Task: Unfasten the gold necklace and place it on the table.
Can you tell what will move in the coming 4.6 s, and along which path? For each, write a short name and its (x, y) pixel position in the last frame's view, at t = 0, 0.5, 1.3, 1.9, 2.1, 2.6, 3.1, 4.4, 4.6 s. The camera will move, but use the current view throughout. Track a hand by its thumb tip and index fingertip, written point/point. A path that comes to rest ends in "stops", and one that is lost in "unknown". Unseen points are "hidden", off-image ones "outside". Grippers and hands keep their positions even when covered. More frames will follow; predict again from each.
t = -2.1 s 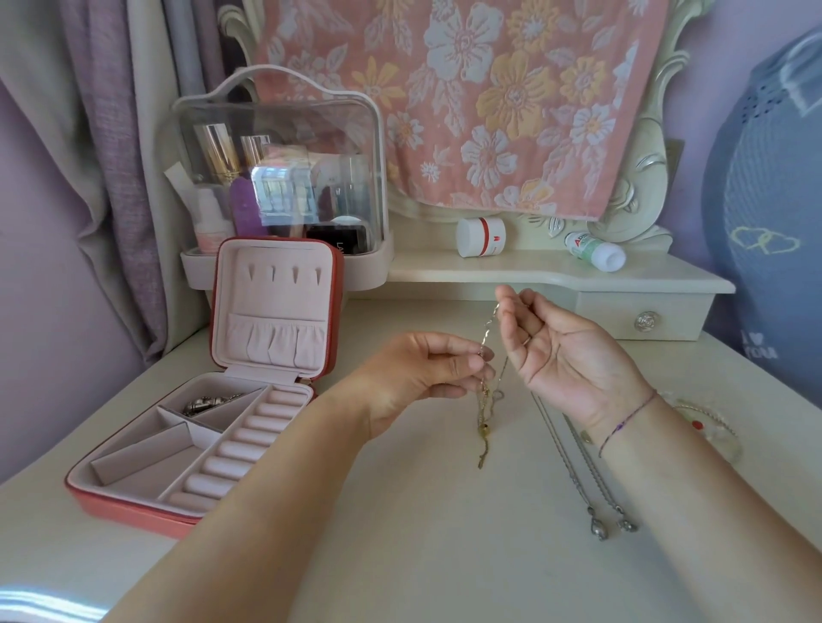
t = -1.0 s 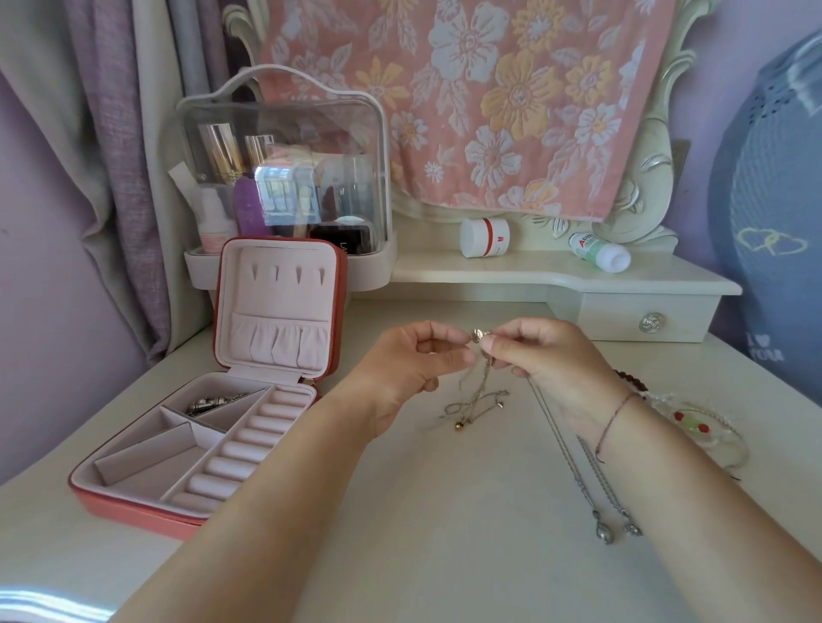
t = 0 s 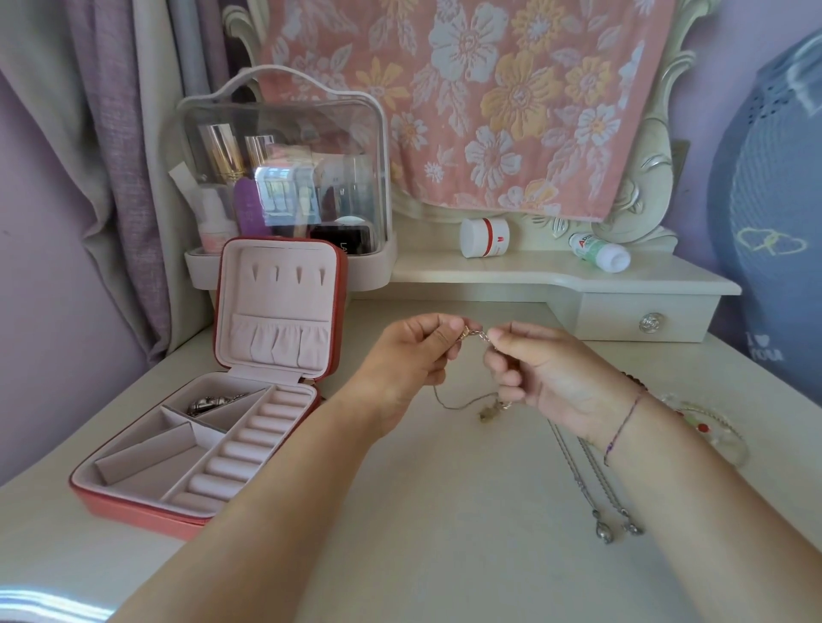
tangled gold necklace: (475, 385) (492, 398) (488, 394) (485, 386) (477, 381) (479, 382) (481, 380) stops
left hand: (461, 320)/(480, 332) (436, 305)/(447, 327) (461, 325)/(476, 345) (452, 313)/(464, 328) (436, 313)/(446, 328) (433, 317)/(434, 328) (435, 315)/(435, 328) (375, 317)/(373, 272) (381, 332)/(381, 289)
right hand: (484, 334)/(484, 339) (478, 347)/(475, 347) (503, 304)/(510, 335) (486, 350)/(492, 333) (486, 349)/(495, 338) (474, 339)/(474, 334) (473, 340)/(475, 340) (565, 284)/(540, 234) (567, 286)/(538, 234)

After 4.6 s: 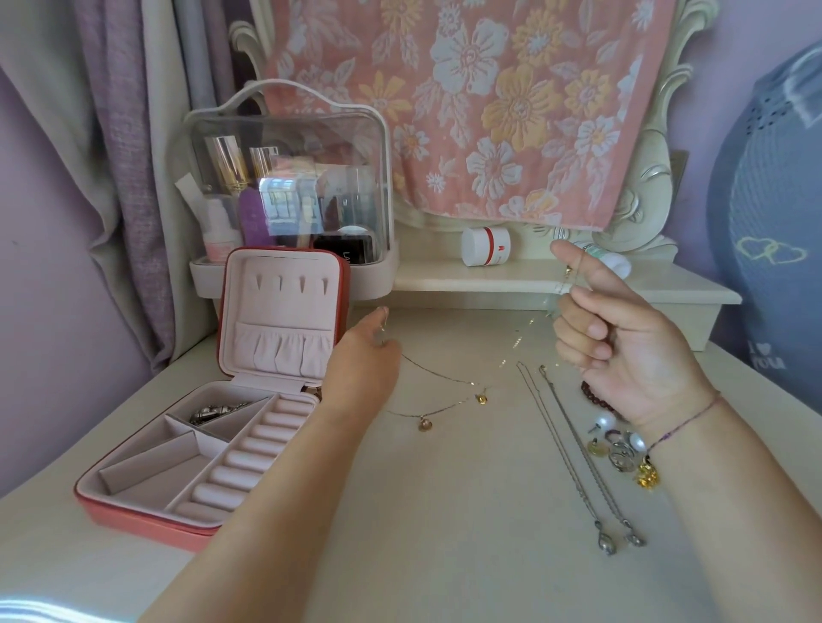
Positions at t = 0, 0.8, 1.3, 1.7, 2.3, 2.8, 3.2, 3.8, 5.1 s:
tangled gold necklace: (478, 385) (487, 408) (485, 397) (469, 386) (467, 384) (466, 387) (465, 387) (474, 384) (467, 397)
left hand: (384, 341)/(383, 298) (461, 392)/(460, 383) (480, 390)/(484, 399) (476, 345)/(478, 357) (468, 335)/(473, 355) (470, 334)/(477, 354) (468, 334)/(480, 351) (469, 337)/(475, 350) (449, 321)/(457, 341)
right hand: (567, 297)/(539, 245) (531, 317)/(496, 270) (532, 314)/(503, 277) (483, 372)/(471, 346) (484, 351)/(477, 363) (480, 341)/(482, 357) (487, 343)/(482, 348) (494, 346)/(489, 331) (494, 340)/(490, 346)

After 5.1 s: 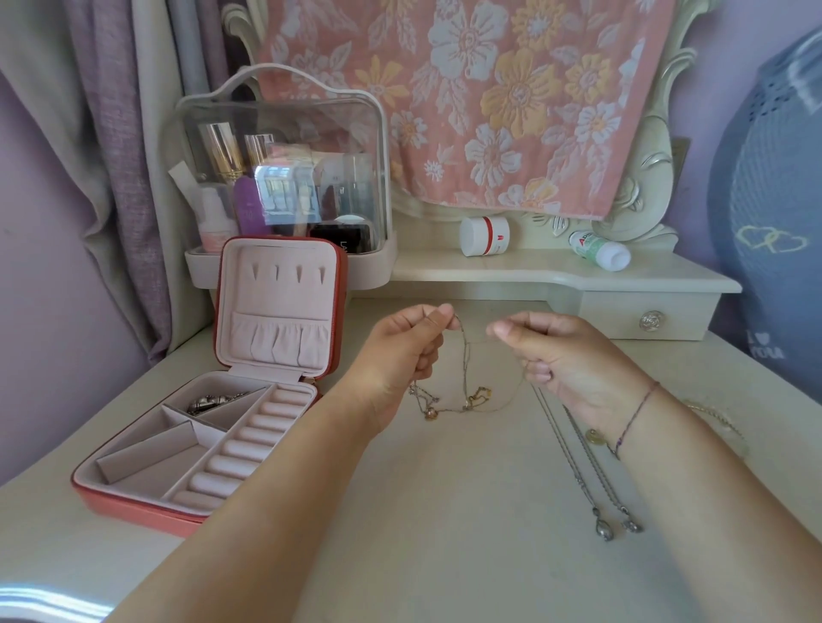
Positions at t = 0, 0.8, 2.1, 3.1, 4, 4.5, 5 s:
tangled gold necklace: (465, 385) (454, 344) (493, 414) (475, 379) (475, 383) (474, 388) (466, 377)
left hand: (447, 310)/(455, 330) (371, 285)/(384, 299) (498, 387)/(492, 375) (480, 344)/(497, 354) (477, 340)/(480, 344) (479, 341)/(481, 350) (448, 330)/(441, 338)
right hand: (492, 329)/(488, 335) (603, 265)/(602, 238) (566, 293)/(536, 247) (500, 340)/(488, 334) (481, 358)/(490, 370) (479, 346)/(479, 343) (509, 314)/(508, 319)

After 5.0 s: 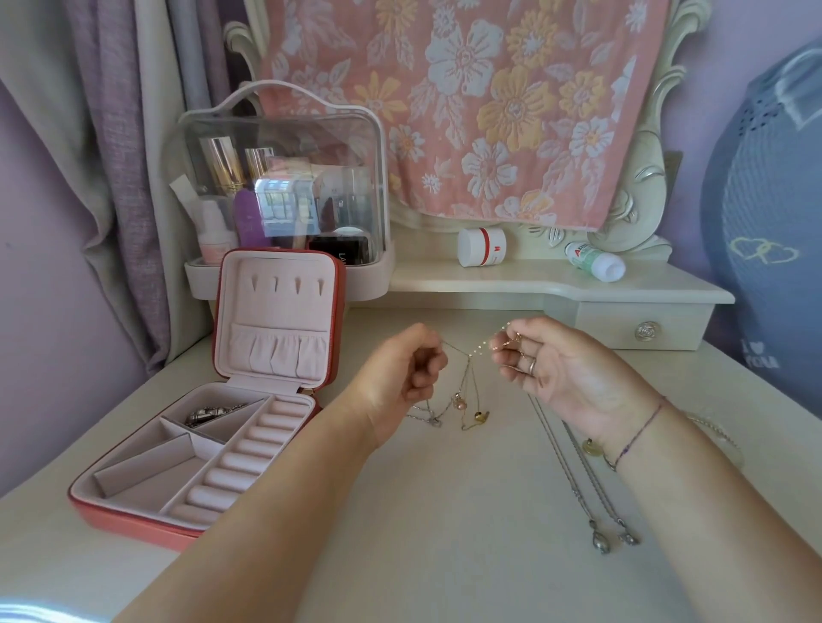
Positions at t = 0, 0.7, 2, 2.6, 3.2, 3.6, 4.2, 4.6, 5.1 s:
tangled gold necklace: (464, 389) (487, 414) (494, 396) (492, 399) (490, 405) (485, 397) (477, 397) (477, 392) (473, 391)
left hand: (445, 341)/(438, 350) (488, 382)/(486, 382) (483, 370)/(485, 375) (489, 373)/(493, 382) (494, 381)/(485, 383) (485, 362)/(492, 368) (484, 365)/(485, 364) (478, 353)/(479, 361) (476, 353)/(477, 360)
right hand: (506, 326)/(504, 331) (525, 311)/(520, 319) (569, 299)/(558, 297) (566, 297)/(550, 298) (564, 294)/(548, 296) (541, 303)/(538, 305) (489, 365)/(490, 355) (484, 355)/(490, 359) (491, 359)/(507, 344)

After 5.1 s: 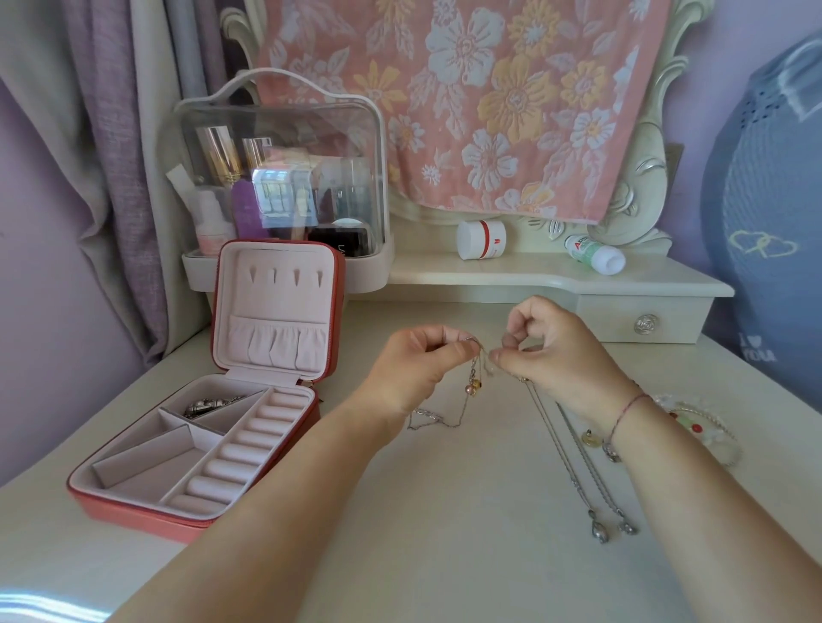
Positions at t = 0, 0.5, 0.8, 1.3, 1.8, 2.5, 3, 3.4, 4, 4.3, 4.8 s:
tangled gold necklace: (473, 383) (440, 365) (462, 377) (471, 388) (485, 377) (477, 383) (471, 383) (477, 382) (484, 378) (477, 378) (477, 388)
left hand: (476, 345)/(477, 352) (438, 327)/(434, 339) (452, 331)/(453, 349) (466, 339)/(463, 350) (458, 335)/(460, 341) (478, 346)/(479, 349) (470, 346)/(477, 358) (472, 346)/(479, 350) (479, 348)/(488, 351) (473, 340)/(482, 348) (471, 347)/(479, 357)
right hand: (491, 352)/(507, 336) (510, 385)/(501, 386) (466, 401)/(467, 373) (461, 390)/(467, 381) (496, 333)/(491, 333) (488, 326)/(507, 358) (486, 334)/(492, 357) (500, 318)/(501, 334) (499, 319)/(502, 339) (480, 332)/(477, 338) (480, 350)/(478, 350)

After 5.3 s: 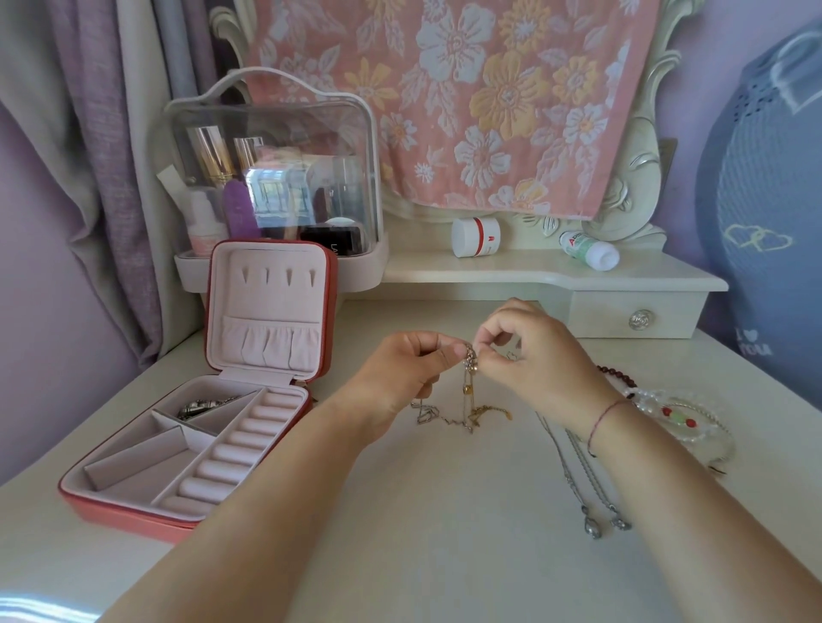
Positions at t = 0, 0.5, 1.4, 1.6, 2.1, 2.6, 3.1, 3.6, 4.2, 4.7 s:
tangled gold necklace: (467, 387) (466, 388) (472, 392) (464, 390) (475, 391) (439, 361) (440, 371) (445, 379) (452, 382) (455, 391)
left hand: (464, 347)/(474, 357) (465, 348)/(475, 362) (468, 350)/(475, 359) (469, 351)/(475, 361) (466, 350)/(473, 358) (412, 327)/(418, 334) (443, 323)/(453, 333) (456, 324)/(464, 335) (456, 322)/(456, 330) (445, 324)/(449, 330)
right hand: (475, 349)/(478, 354) (474, 350)/(471, 354) (473, 355)/(475, 359) (474, 356)/(476, 360) (483, 346)/(488, 351) (556, 293)/(560, 297) (472, 353)/(468, 355) (463, 357)/(452, 344) (455, 350)/(457, 353) (487, 316)/(471, 336)

